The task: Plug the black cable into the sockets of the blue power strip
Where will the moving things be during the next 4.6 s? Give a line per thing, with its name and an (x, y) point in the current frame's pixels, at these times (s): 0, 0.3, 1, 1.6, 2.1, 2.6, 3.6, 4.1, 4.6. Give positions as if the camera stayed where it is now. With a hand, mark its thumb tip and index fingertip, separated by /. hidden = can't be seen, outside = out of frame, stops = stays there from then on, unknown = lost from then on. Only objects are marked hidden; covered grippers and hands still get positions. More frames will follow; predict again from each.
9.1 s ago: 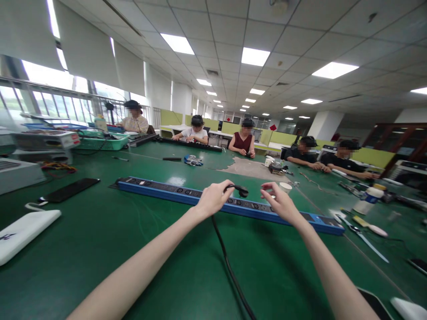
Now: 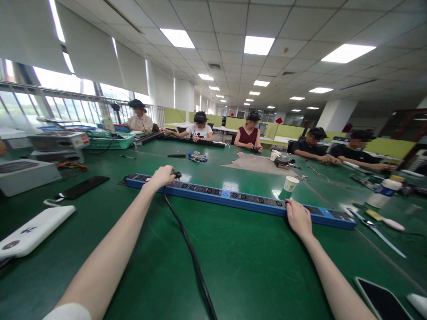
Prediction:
black power cable with plug: (185, 236) (185, 235) (188, 237) (205, 222) (201, 221) (200, 221) (200, 222) (195, 220) (195, 222)

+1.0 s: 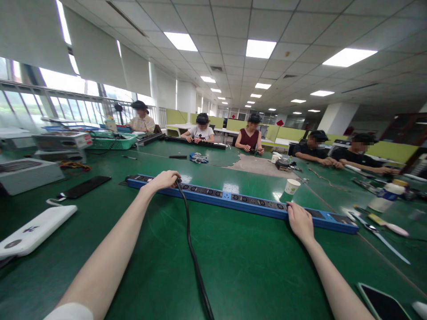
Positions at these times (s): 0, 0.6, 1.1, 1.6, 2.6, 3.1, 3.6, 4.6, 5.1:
black power cable with plug: (189, 238) (206, 224) (202, 223) (201, 222) (201, 224) (196, 222) (196, 223) (202, 225) (180, 224)
left hand: (176, 179)/(181, 179) (184, 175)/(181, 175) (181, 175)/(176, 176) (182, 175)/(178, 177) (180, 179)/(178, 177) (179, 173)/(178, 171) (183, 176)/(179, 176) (182, 180)/(178, 180) (187, 170)/(187, 167)

